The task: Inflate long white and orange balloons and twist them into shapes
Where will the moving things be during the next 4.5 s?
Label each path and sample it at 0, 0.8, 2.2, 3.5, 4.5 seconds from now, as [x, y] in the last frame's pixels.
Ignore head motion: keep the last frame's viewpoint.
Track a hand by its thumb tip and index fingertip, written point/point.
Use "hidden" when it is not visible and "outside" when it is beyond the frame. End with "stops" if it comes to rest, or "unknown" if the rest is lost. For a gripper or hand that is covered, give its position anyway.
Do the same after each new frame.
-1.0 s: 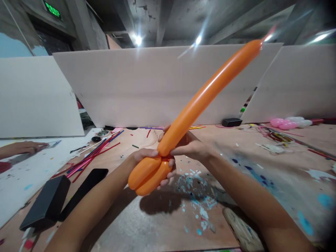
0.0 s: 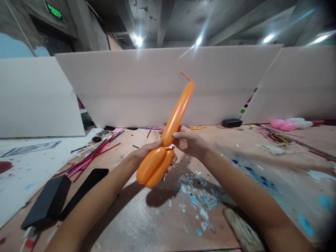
long orange balloon: [169, 134] [169, 122] [156, 114] [188, 110] [176, 108]
left hand: [163, 140]/[173, 154] [164, 139]/[165, 150] [176, 144]/[190, 136] [174, 134]/[172, 130] [166, 130]/[169, 132]
right hand: [171, 134]/[166, 126] [165, 145]/[161, 147] [183, 145]/[182, 146] [174, 132]/[172, 137] [171, 134]/[170, 135]

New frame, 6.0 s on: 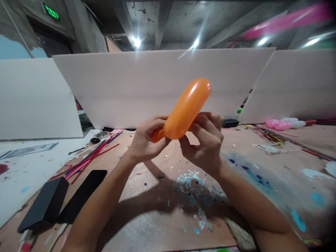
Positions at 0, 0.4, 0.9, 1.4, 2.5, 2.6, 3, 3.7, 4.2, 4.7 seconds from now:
long orange balloon: [181, 118] [174, 127] [171, 126] [171, 111] [183, 107] [182, 108] [172, 106] [177, 119] [171, 129] [176, 123]
left hand: [174, 139]/[179, 128] [170, 137]/[173, 133] [171, 136]/[177, 130] [173, 124]/[170, 118] [169, 130]/[176, 116] [169, 130]/[174, 116] [173, 125]/[168, 118] [172, 136]/[175, 125] [174, 141]/[175, 135] [173, 131]/[175, 131]
right hand: [179, 130]/[178, 129] [178, 133]/[174, 135] [178, 128]/[174, 130] [170, 134]/[174, 132] [171, 130]/[172, 126] [171, 131]/[172, 127] [173, 132]/[172, 133] [180, 129]/[183, 132] [176, 134]/[174, 134] [171, 132]/[183, 120]

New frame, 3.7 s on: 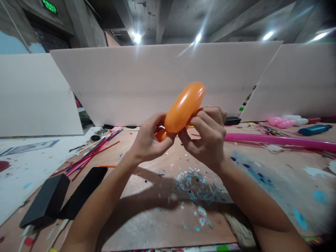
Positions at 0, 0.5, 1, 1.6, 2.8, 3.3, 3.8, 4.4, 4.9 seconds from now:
long orange balloon: [178, 116] [172, 126] [178, 120] [177, 109] [181, 109] [182, 110] [180, 117] [190, 112] [193, 117]
left hand: [174, 133]/[176, 122] [175, 139]/[176, 132] [174, 128]/[176, 128] [173, 125]/[173, 126] [168, 130]/[166, 125] [169, 129]/[165, 123] [167, 129]/[162, 120] [169, 131]/[164, 135] [176, 137]/[172, 146]
right hand: [181, 126]/[185, 129] [177, 131]/[176, 131] [172, 129]/[185, 117] [179, 112]/[172, 116] [180, 113]/[176, 111] [182, 112]/[178, 113] [182, 111]/[182, 116] [181, 115]/[184, 118] [187, 126]/[182, 117]

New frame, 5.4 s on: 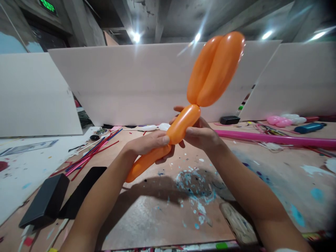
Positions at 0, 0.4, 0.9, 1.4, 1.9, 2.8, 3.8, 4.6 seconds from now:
long orange balloon: [186, 119] [183, 113] [188, 112] [195, 113] [182, 116] [174, 118] [168, 126] [165, 122]
left hand: [176, 140]/[181, 147] [170, 129]/[163, 122] [170, 129]/[167, 129] [171, 127]/[174, 142] [176, 129]/[173, 128] [164, 126]/[161, 119] [164, 135]/[161, 117] [156, 123]/[157, 114]
right hand: [187, 128]/[176, 109] [184, 109]/[189, 109] [175, 118]/[176, 121] [179, 133]/[172, 119] [185, 112]/[183, 104] [188, 108]/[191, 106] [168, 138]/[166, 120] [172, 135]/[172, 111]

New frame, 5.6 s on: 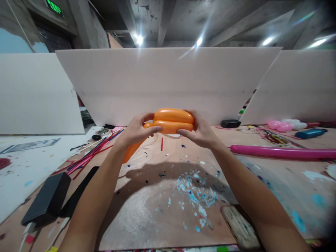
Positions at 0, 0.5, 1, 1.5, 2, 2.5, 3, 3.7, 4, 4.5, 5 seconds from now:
long orange balloon: [170, 123] [169, 114] [174, 113] [171, 125] [179, 121] [173, 124] [167, 126] [163, 127] [166, 128] [166, 131] [165, 134]
left hand: [163, 128]/[162, 118] [165, 128]/[157, 106] [166, 128]/[161, 112] [158, 135]/[163, 111] [164, 133]/[162, 128] [168, 130]/[163, 118] [166, 123]/[161, 116] [165, 136]/[160, 118] [164, 137]/[162, 122] [160, 146]/[158, 128] [161, 150]/[163, 128]
right hand: [178, 132]/[180, 112] [178, 125]/[174, 112] [175, 122]/[170, 118] [176, 129]/[179, 110] [191, 112]/[196, 110] [180, 121]/[184, 115] [171, 133]/[171, 128] [168, 143]/[169, 114] [171, 142]/[169, 116] [173, 146]/[175, 110] [172, 144]/[171, 129]

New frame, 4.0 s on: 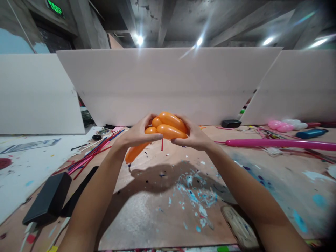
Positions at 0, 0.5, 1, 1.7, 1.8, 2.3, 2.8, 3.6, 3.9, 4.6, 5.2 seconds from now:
long orange balloon: [166, 128] [166, 131] [165, 134] [167, 133] [168, 133] [169, 133] [172, 131] [172, 123] stops
left hand: [165, 137]/[162, 122] [161, 146]/[159, 128] [161, 150]/[163, 128] [172, 146]/[166, 132] [170, 143]/[164, 134] [174, 146]/[166, 132] [174, 137]/[171, 128] [179, 132]/[161, 110] [179, 135]/[164, 112] [175, 128]/[164, 113] [171, 131]/[166, 114]
right hand: [171, 142]/[170, 116] [174, 146]/[176, 110] [172, 144]/[171, 129] [172, 143]/[173, 125] [171, 140]/[174, 126] [175, 144]/[174, 125] [176, 133]/[185, 128] [175, 137]/[184, 109] [176, 135]/[179, 117] [177, 125]/[184, 118] [174, 125]/[180, 119]

